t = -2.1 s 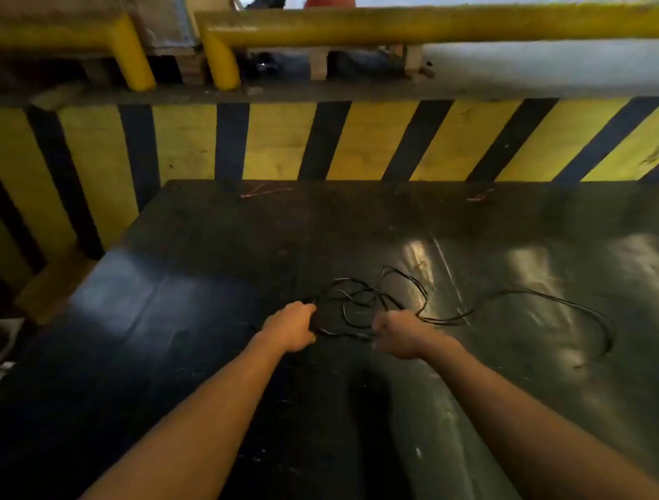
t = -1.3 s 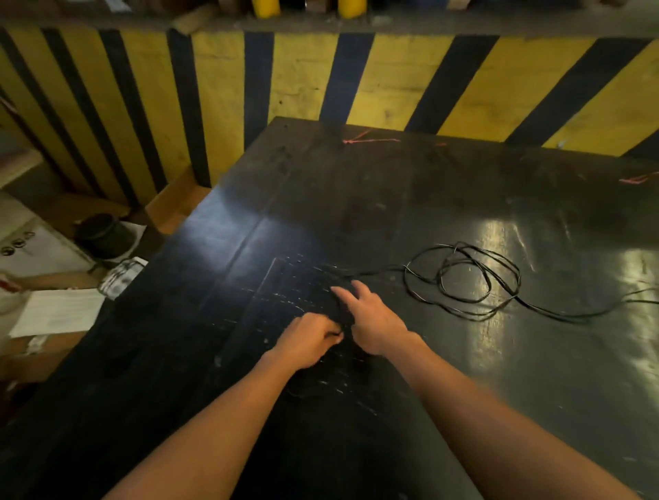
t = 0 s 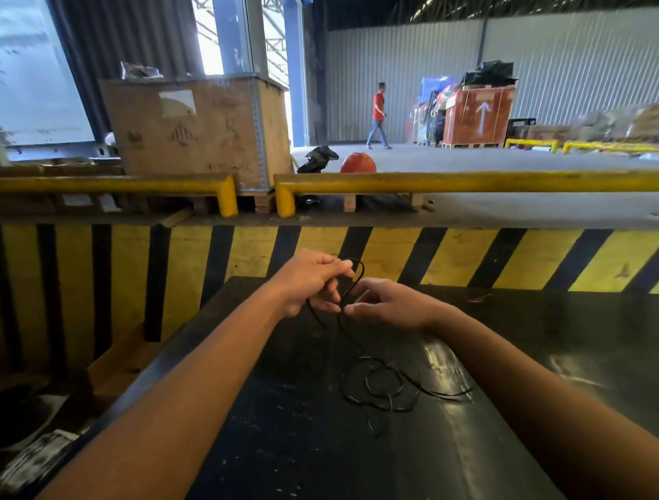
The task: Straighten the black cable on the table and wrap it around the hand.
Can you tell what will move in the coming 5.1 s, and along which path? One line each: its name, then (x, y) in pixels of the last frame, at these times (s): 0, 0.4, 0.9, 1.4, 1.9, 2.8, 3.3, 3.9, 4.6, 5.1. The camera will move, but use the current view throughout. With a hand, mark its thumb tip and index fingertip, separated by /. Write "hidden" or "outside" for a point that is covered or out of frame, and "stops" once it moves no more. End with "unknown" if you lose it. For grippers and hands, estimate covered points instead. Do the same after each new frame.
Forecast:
black cable: (379, 379) (386, 379) (383, 380) (443, 392) (409, 383) (418, 383) (405, 388) (398, 276) (409, 259) (398, 307)
left hand: (347, 261)/(354, 274) (372, 276)/(383, 287) (330, 189)/(334, 181) (395, 288)/(418, 307) (364, 251)/(354, 231) (376, 294)/(368, 298) (365, 206)/(381, 201) (393, 229)/(430, 226) (410, 208)/(450, 206) (397, 296)/(385, 315)
right hand: (344, 312)/(347, 296) (396, 246)/(387, 259) (383, 343)/(398, 362) (471, 241)/(480, 267) (438, 334)/(455, 355) (438, 316)/(455, 334) (393, 346)/(406, 363) (411, 321)/(416, 339) (431, 290)/(431, 305) (469, 271)/(487, 284)

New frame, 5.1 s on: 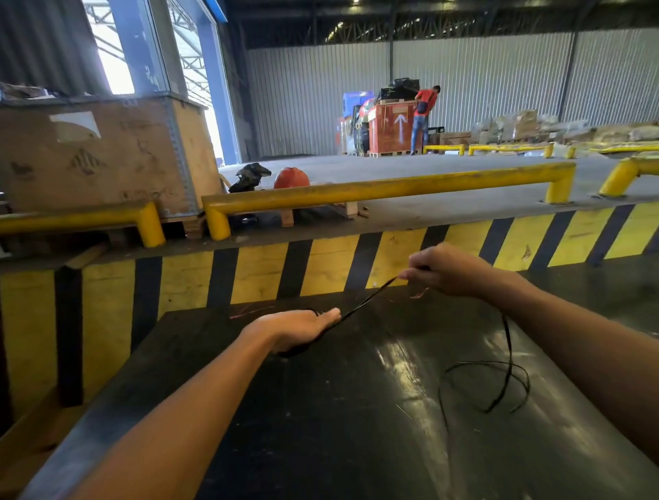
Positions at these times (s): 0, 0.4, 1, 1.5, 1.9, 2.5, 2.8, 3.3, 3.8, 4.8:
black cable: (345, 316) (355, 267) (365, 339) (307, 275) (352, 293) (314, 269) (357, 242) (339, 337) (337, 261) (379, 344)
left hand: (338, 309)/(331, 329) (343, 224)/(372, 216) (387, 292)/(413, 301) (311, 235)/(323, 235) (355, 242)/(393, 253) (336, 231)/(338, 249) (355, 190)/(400, 197) (364, 298)/(377, 324) (329, 222)/(349, 220) (379, 280)/(381, 334)
right hand: (401, 274)/(418, 284) (357, 357)/(365, 374) (390, 263)/(397, 274) (370, 292)/(380, 305) (383, 264)/(388, 277) (393, 224)/(400, 231) (373, 257)/(373, 264) (388, 277)/(411, 285) (336, 365)/(357, 384) (397, 301)/(372, 316)

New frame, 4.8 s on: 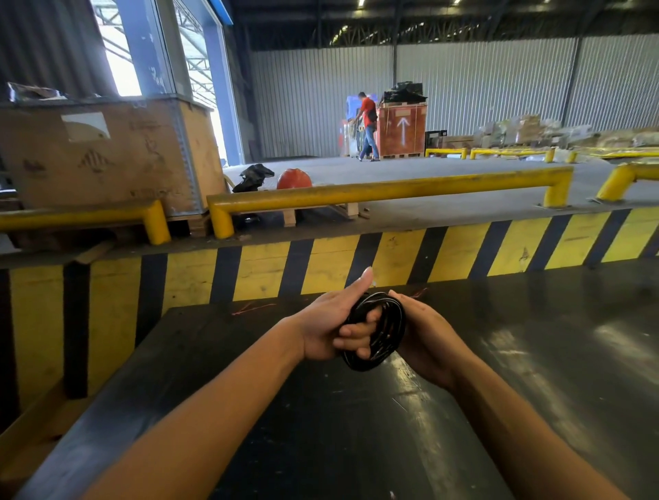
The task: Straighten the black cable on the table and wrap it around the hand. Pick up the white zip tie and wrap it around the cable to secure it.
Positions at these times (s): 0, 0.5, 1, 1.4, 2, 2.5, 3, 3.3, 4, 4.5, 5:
black cable: (373, 330) (380, 343) (428, 449) outside (430, 442) (434, 382) (446, 379) (446, 379) (453, 360) (459, 356) (456, 349)
black tie strap with white tag: hidden hidden outside outside (479, 394) (485, 343) (519, 321) (521, 315) (513, 318) (508, 310) (494, 305)
left hand: (373, 271)/(373, 320) (364, 285)/(378, 316) (442, 379)/(433, 410) outside (465, 412)/(463, 408) (459, 348)/(471, 352) (476, 345)/(483, 351) (472, 341)/(478, 349) (472, 317)/(473, 305) (468, 311)/(473, 316) (460, 302)/(465, 310)
right hand: (390, 292)/(367, 306) (396, 334)/(387, 321) (433, 416)/(442, 407) outside (467, 395)/(465, 392) (468, 354)/(459, 341) (505, 308)/(498, 317) (493, 321)/(495, 306) (480, 326)/(474, 323) (490, 312)/(483, 306) (468, 349)/(466, 324)

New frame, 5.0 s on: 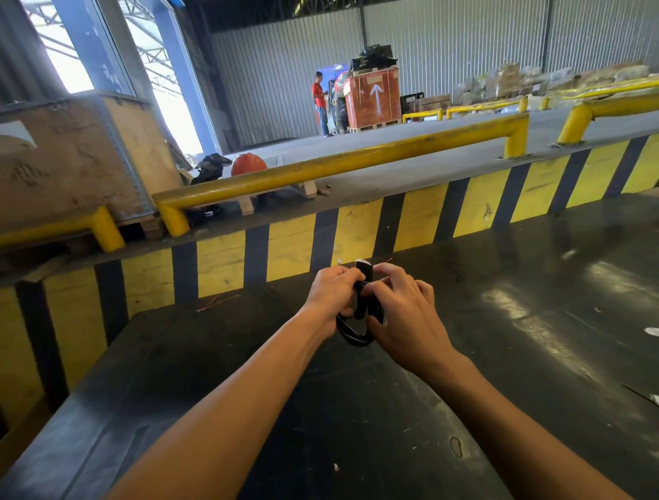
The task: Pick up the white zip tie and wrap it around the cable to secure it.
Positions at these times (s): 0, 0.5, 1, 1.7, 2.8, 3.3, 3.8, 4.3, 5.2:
black cable: (356, 322) (361, 314) (357, 323) (364, 320) (378, 348) (354, 389) (327, 483) (344, 412) (373, 352)
black tie strap with white tag: (364, 273) (366, 268) (363, 283) (367, 276) (395, 322) (385, 383) (345, 492) (363, 428) (390, 373)
black tie strap with white tag: outside outside outside outside outside outside outside (383, 372) (385, 322)
left hand: (361, 273)/(365, 280) (366, 271)/(362, 277) (367, 282)/(366, 287) (362, 273)/(368, 283) (381, 339)/(377, 327) (348, 387)/(343, 370) (329, 494)/(324, 440) (350, 396)/(356, 392) (378, 328)/(391, 334)
right hand: (368, 320)/(364, 294) (368, 306)/(367, 288) (359, 309)/(358, 294) (370, 285)/(367, 286) (390, 309)/(400, 303) (390, 372)/(391, 378) outside (388, 374)/(383, 362) (381, 327)/(378, 315)

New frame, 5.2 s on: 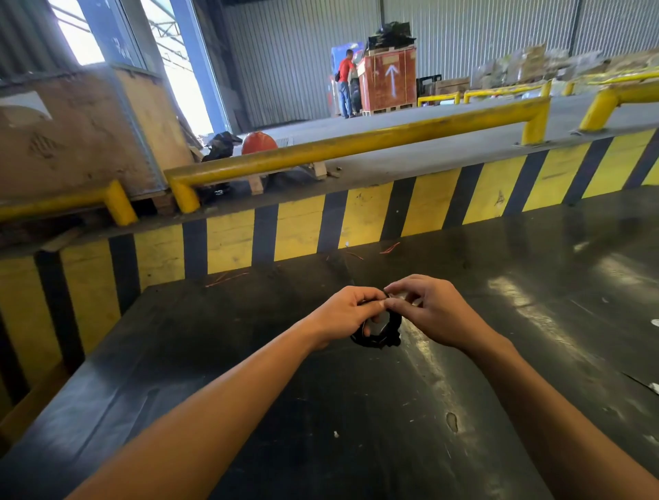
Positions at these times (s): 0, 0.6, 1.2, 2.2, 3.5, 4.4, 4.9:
black cable: (377, 325) (373, 312) (353, 310) (365, 296) (391, 284) (392, 300) (388, 351)
black tie strap with white tag: (392, 340) (388, 326) (368, 328) (384, 318) (403, 314) (380, 323) (369, 370)
black tie strap with white tag: (389, 296) (397, 279) (392, 288) (382, 296) (383, 259) (406, 289) (401, 335)
left hand: (382, 302)/(395, 308) (381, 289)/(391, 298) (365, 283)/(371, 296) (376, 245)/(372, 262) (390, 282)/(381, 265) (392, 303)/(400, 274) (384, 351)/(397, 328)
right hand: (386, 301)/(383, 289) (408, 276)/(405, 286) (405, 280)/(403, 287) (382, 299)/(376, 293) (399, 275)/(393, 271) (407, 290)/(408, 285) (400, 332)/(405, 325)

